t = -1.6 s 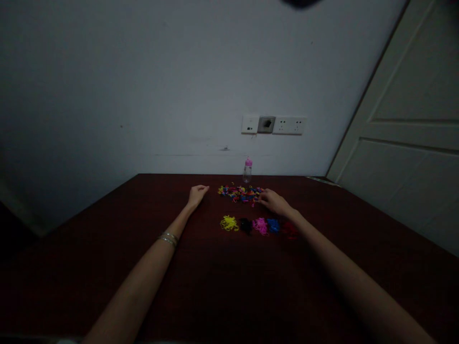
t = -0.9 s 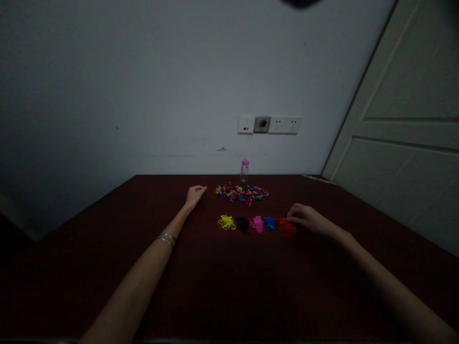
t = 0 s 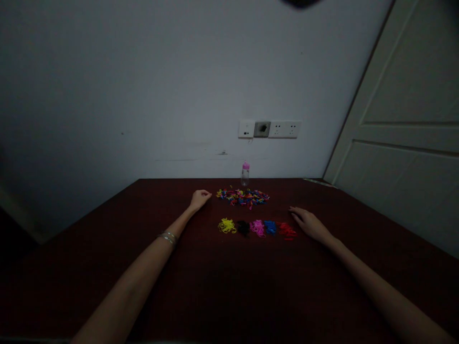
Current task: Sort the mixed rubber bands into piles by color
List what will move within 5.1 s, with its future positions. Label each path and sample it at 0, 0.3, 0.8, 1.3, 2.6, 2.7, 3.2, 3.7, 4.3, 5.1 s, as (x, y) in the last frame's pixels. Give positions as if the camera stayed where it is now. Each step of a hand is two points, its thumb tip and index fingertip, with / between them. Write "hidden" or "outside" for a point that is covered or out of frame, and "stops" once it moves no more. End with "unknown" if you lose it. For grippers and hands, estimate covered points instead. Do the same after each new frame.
red rubber band: hidden hidden hidden (233, 197) (229, 200) (228, 200) (224, 203) (221, 199) (251, 203) (277, 217)
left hand: (211, 194)/(211, 196) (227, 199)/(228, 198) (232, 202)/(234, 203) (231, 197)/(232, 198) (227, 201)/(227, 203) (226, 201)/(227, 203) (224, 204)/(224, 203) (221, 200)/(222, 201) (248, 204)/(250, 205) (277, 217)/(276, 215)

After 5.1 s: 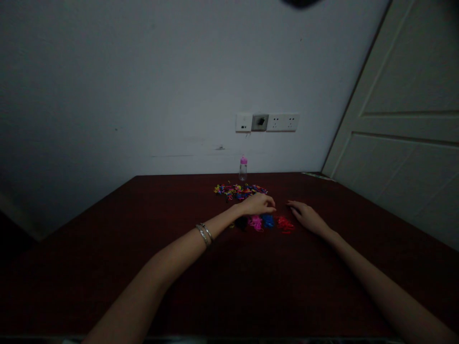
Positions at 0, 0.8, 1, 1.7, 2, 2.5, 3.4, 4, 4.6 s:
red rubber band: hidden hidden hidden (266, 198) (265, 197) (269, 198) (276, 206) hidden hidden
left hand: (275, 211)/(274, 210) (213, 186)/(212, 189) (213, 187)/(212, 189) (212, 188)/(212, 189) (211, 189)/(213, 190) (212, 188)/(214, 189) (212, 190)/(214, 190) (230, 203)/(226, 200) (227, 202)/(226, 202)
right hand: (291, 209)/(284, 205) (292, 209)/(285, 205) (290, 207)/(284, 205) (266, 199)/(265, 199) (265, 198)/(264, 199) (270, 197)/(270, 200) (278, 204)/(277, 208) (286, 204)/(283, 202) (287, 204)/(284, 201)

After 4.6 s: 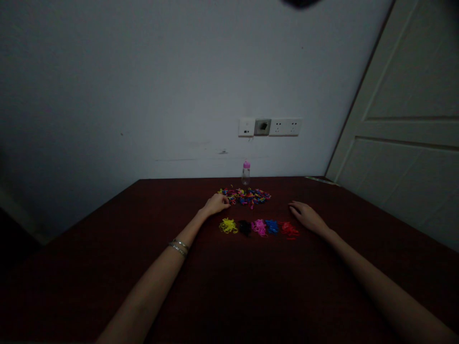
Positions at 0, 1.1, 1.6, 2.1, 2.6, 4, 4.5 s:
black rubber band: (229, 205) (238, 207) (245, 222) hidden hidden hidden hidden
left hand: (230, 206)/(229, 206) (237, 207)/(239, 207) (241, 223)/(244, 223) (227, 200)/(226, 200) (217, 194)/(217, 196) stops
right hand: (290, 208)/(288, 205) (290, 208)/(288, 205) (290, 208)/(287, 205) (290, 208)/(287, 205) (291, 208)/(287, 205) (254, 205)/(253, 207) (257, 207)/(258, 210)

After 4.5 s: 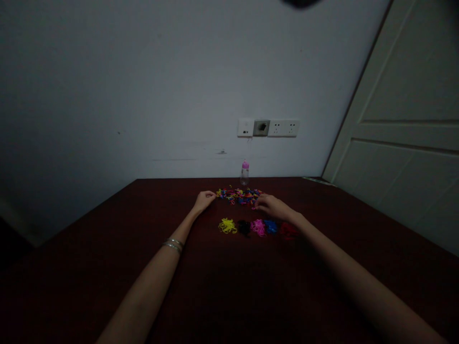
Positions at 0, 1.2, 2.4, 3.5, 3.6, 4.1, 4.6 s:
pink rubber band: (253, 208) (251, 220) hidden hidden hidden hidden hidden
pink rubber band: hidden hidden hidden (236, 199) (238, 199) (256, 217) hidden
left hand: (216, 196)/(217, 197) (215, 196)/(217, 197) (236, 205)/(233, 204) (235, 199)/(235, 200) (236, 198)/(236, 199) (254, 216)/(252, 218) (241, 197)/(239, 202)
right hand: (256, 207)/(257, 210) (251, 215)/(252, 222) (288, 207)/(286, 204) stops

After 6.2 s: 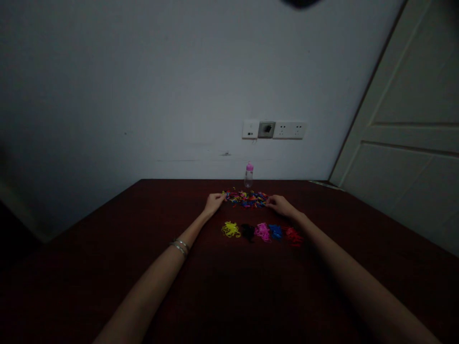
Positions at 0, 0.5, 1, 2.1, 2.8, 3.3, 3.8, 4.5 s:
black rubber band: (265, 205) (261, 208) (250, 222) hidden hidden hidden hidden hidden
red rubber band: hidden hidden hidden (233, 206) (266, 209) (287, 226) hidden hidden
left hand: (227, 193)/(226, 202) (227, 193)/(226, 201) (228, 194)/(227, 201) (232, 207)/(232, 206) (264, 209)/(265, 209) (286, 226)/(286, 226) (239, 193)/(238, 199) (218, 188)/(221, 195)
right hand: (267, 205)/(267, 207) (262, 206)/(262, 208) (251, 220)/(252, 223) (299, 210)/(294, 208) (299, 210)/(295, 207) (299, 210)/(295, 207) (299, 210)/(295, 207) (295, 206)/(290, 205)

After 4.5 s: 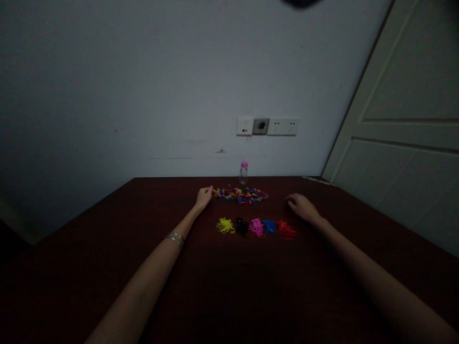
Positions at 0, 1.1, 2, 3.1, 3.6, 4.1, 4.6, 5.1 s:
red rubber band: hidden (251, 201) (276, 212) hidden hidden hidden hidden hidden
red rubber band: hidden hidden hidden hidden (237, 204) (255, 204) (287, 221) hidden
left hand: (213, 186)/(216, 192) (211, 186)/(216, 193) (211, 185)/(216, 194) (235, 206)/(238, 206) (234, 203)/(235, 206) (251, 203)/(254, 205) (283, 221)/(286, 223) (240, 196)/(241, 198)
right hand: (289, 202)/(285, 201) (253, 201)/(253, 203) (280, 210)/(278, 212) (286, 214)/(283, 214) stops

